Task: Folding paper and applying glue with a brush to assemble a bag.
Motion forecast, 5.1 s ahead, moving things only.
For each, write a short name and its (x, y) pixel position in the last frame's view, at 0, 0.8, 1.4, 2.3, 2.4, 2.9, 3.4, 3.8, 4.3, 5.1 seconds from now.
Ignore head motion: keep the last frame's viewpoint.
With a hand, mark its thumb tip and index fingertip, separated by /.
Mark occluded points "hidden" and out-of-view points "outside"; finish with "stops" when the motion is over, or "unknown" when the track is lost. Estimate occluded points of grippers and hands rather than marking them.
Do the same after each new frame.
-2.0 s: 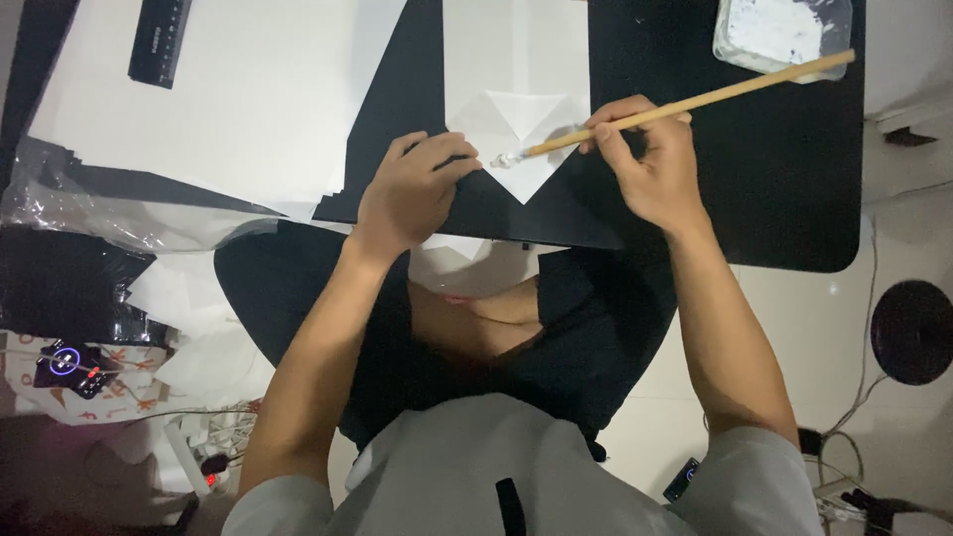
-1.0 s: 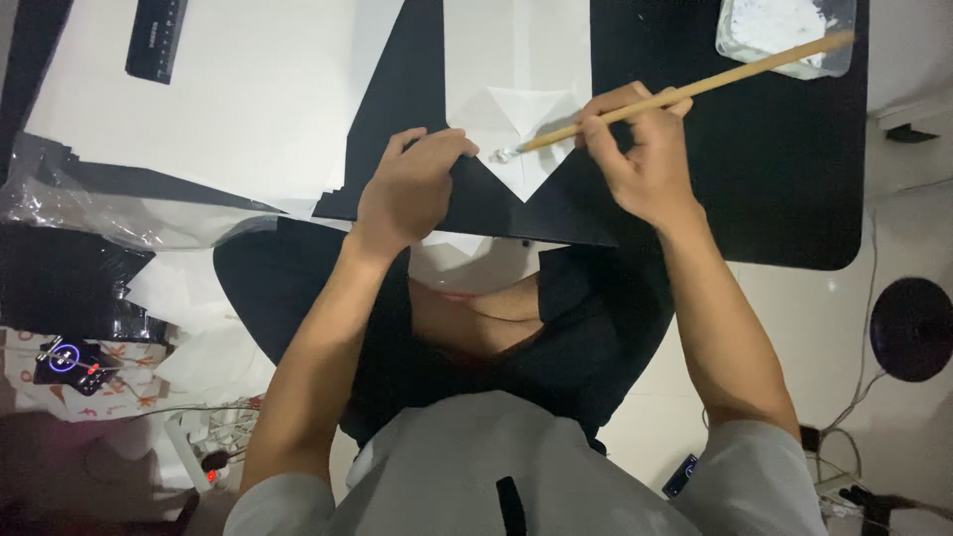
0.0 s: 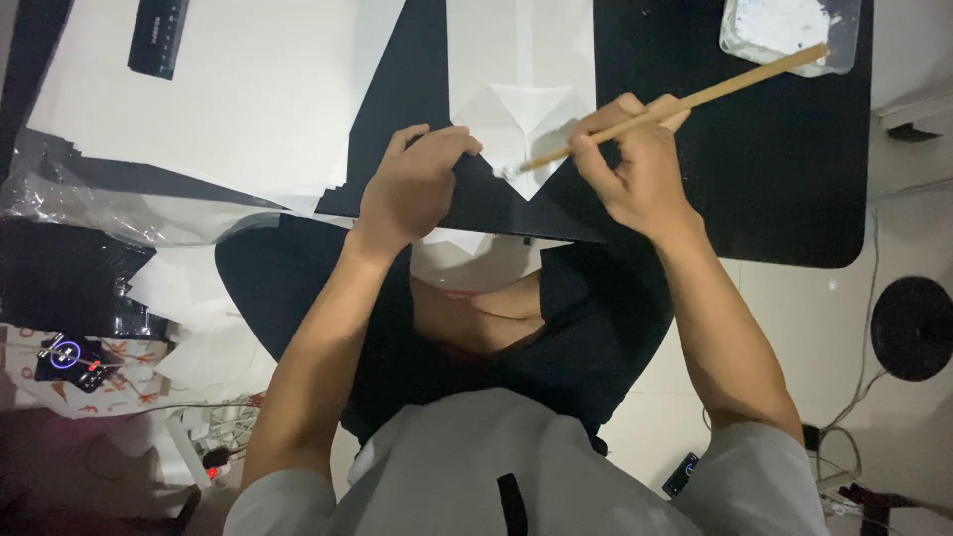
long wooden glue brush: (664, 112) (690, 134) (756, 131) (706, 152) (673, 165) (665, 144) (728, 134) (712, 149) (724, 149) (693, 168)
right hand: (575, 137)/(575, 139) (583, 146)/(585, 154) (640, 131)/(633, 142) (607, 152)/(606, 165) (588, 163)/(588, 173) (577, 139)/(570, 143) (619, 134)/(613, 144) (612, 146)/(601, 160) (615, 141)/(602, 155) (600, 159)/(589, 169)

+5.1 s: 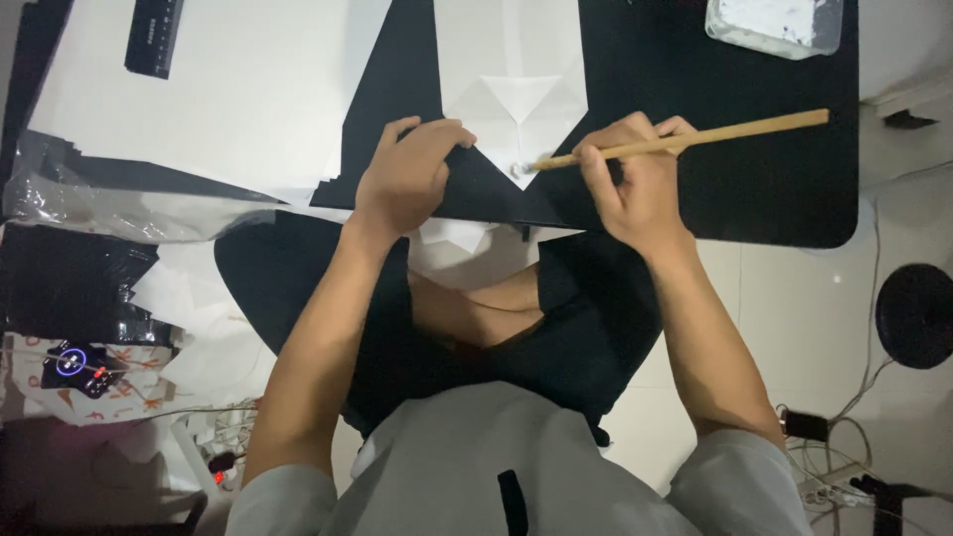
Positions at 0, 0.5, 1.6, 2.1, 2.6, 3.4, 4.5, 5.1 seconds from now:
long wooden glue brush: (675, 141) (901, 50) (857, 56) stops
white paper bag with tan band: (509, 51) (509, 51) (527, 87) (519, 86) (519, 87) (520, 78) (511, 77) (520, 108)
left hand: (445, 156)/(460, 144) (479, 230)/(467, 175) (485, 203)/(472, 172) (478, 194)/(498, 173) (477, 189)/(516, 163) (488, 213)/(492, 195) (518, 162)/(514, 138) (489, 233)/(489, 228)
right hand: (590, 147)/(581, 159) (893, 44)/(888, 39) (634, 171)/(629, 178) (516, 241)/(509, 208) (511, 225)/(518, 180) (512, 216)/(511, 177) (548, 189)/(556, 163) (530, 245)/(526, 217)

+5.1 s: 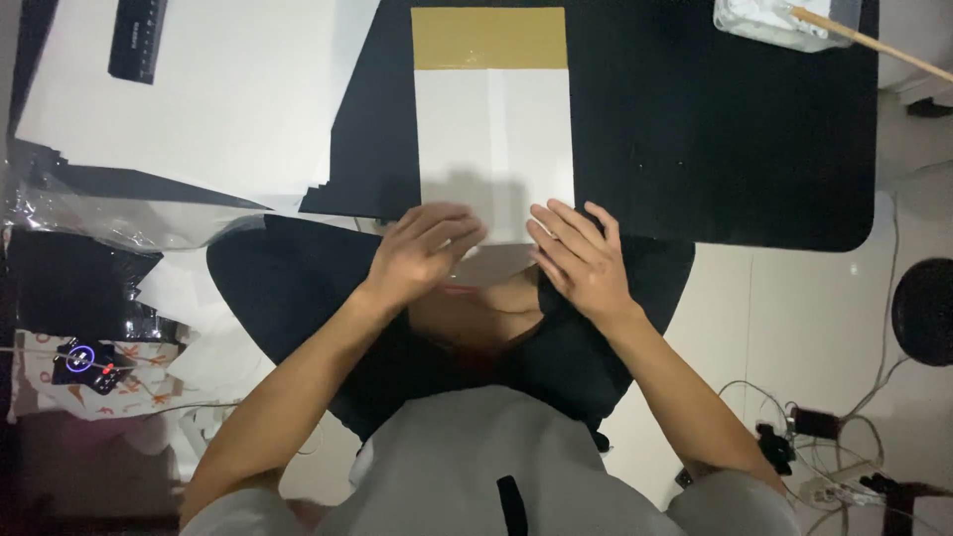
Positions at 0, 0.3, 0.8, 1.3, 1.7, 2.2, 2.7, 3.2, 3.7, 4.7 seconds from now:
long wooden glue brush: (874, 43) (874, 43) (874, 43) (874, 43) (874, 43) (871, 45) (861, 16) (839, 52) (809, 100) (677, 192)
white paper bag with tan band: (493, 124) (488, 111) (495, 99) (504, 103) stops
left hand: (483, 239)/(482, 234) (479, 221)/(471, 215) (473, 165)/(480, 156) (488, 187)/(489, 146) (490, 195)/(506, 168) (495, 194)/(508, 180) (497, 198)/(508, 177) (498, 196)/(506, 187) (500, 195)/(500, 195) (511, 191)/(500, 149)
right hand: (527, 249)/(522, 222) (526, 227)/(524, 203) (549, 165)/(544, 148) (515, 185)/(510, 176) (643, 131)/(653, 109) (897, 58)/(904, 61) (900, 5)/(884, 9) (877, 1)/outside (848, 101)/(829, 112) (669, 182)/(662, 188)

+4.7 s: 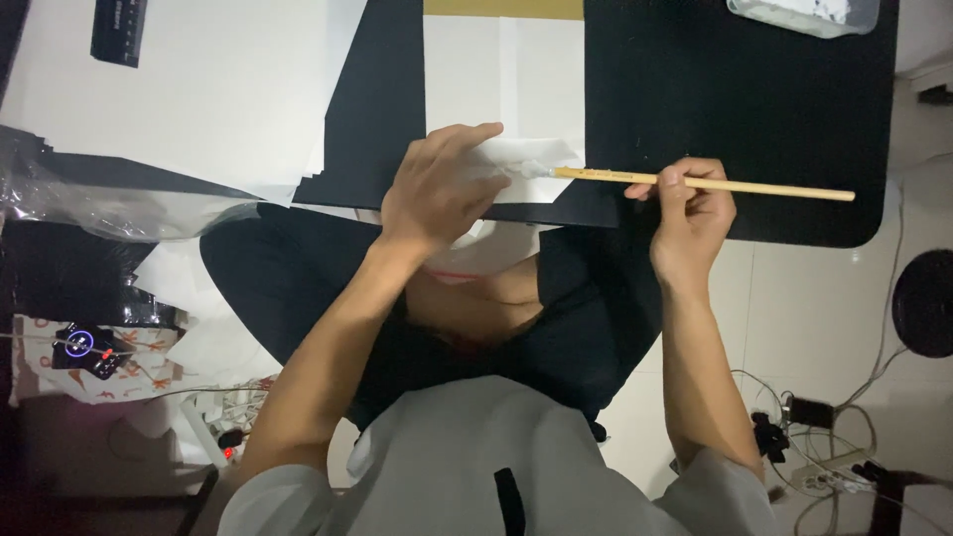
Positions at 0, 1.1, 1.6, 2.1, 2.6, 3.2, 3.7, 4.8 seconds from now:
long wooden glue brush: (685, 182) (812, 184) (922, 89) (907, 58) (908, 57) (945, 29) stops
white paper bag with tan band: (503, 77) (504, 80) (503, 83) (505, 83) (500, 84) (502, 91) (502, 111) (439, 292)
left hand: (511, 176)/(499, 132) (503, 165)/(513, 138) (508, 162)/(510, 146) (507, 174)/(524, 133) (507, 171)/(514, 154) (509, 175)/(519, 157) (520, 259)/(514, 212) (340, 259)/(319, 284)
right hand: (677, 167)/(670, 173) (824, 175)/(813, 178) (920, 103)/(898, 88) (910, 48)/(882, 42) (905, 55)/(873, 49) (796, 121)/(783, 117) (600, 244)/(552, 247) (551, 311)/(545, 309)

